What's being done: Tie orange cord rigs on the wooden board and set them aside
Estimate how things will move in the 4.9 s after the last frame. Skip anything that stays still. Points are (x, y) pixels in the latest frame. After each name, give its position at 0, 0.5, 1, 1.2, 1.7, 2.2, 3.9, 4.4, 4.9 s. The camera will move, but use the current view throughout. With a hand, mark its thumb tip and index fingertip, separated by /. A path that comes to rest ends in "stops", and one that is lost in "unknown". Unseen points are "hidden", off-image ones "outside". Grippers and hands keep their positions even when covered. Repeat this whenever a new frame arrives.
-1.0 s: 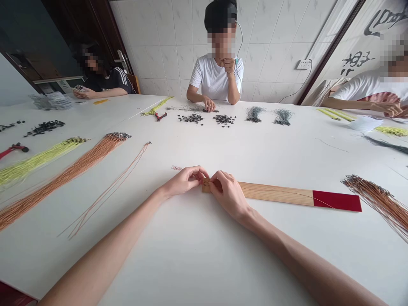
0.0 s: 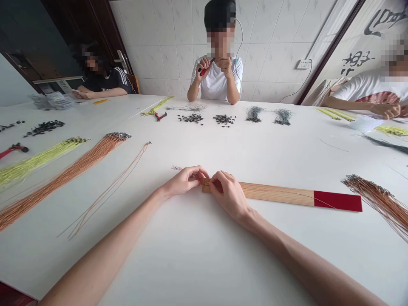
orange cord rig: (273, 190) (273, 191) (273, 190) (272, 190) (272, 190) (271, 191) (174, 168) (152, 174) (133, 179)
left hand: (203, 182)/(209, 181) (204, 182)/(209, 181) (205, 182)/(210, 181) (206, 181)/(210, 182) (206, 182)/(210, 182) (208, 178)/(209, 180) (118, 127)/(114, 127) unknown

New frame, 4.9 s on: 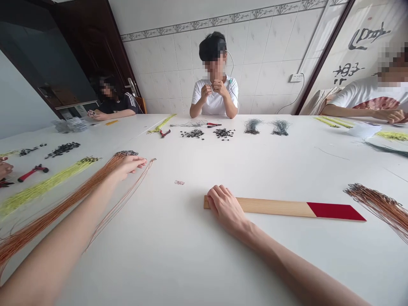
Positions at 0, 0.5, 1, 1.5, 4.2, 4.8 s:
wooden board with red end: (282, 207) (282, 207) (282, 207) (282, 207) (267, 204) (270, 204)
orange cord rig: (141, 194) (126, 199) (126, 198) hidden hidden hidden
right hand: (213, 198)/(210, 204) (213, 198)/(210, 204) (213, 198)/(211, 204) (213, 198)/(210, 203) outside (364, 194)/(355, 195)

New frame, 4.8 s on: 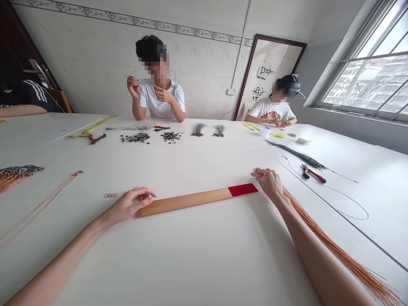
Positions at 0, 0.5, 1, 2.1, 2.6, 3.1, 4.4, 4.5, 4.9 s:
wooden board with red end: (201, 198) (201, 198) (204, 198) (210, 196) stops
left hand: (154, 198)/(155, 201) (150, 201)/(154, 200) (144, 216)/(152, 205) (149, 212)/(155, 199) (148, 209)/(156, 199) (146, 205)/(156, 199) stops
right hand: (259, 176)/(256, 178) (256, 174)/(255, 177) (261, 171)/(259, 173) (150, 199)/(149, 206) (154, 199)/(152, 205) stops

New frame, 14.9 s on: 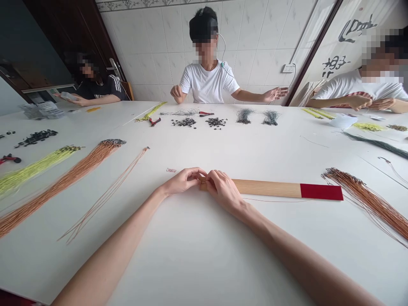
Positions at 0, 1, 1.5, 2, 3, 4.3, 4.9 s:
left hand: (203, 181)/(209, 179) (311, 266)/outside unknown

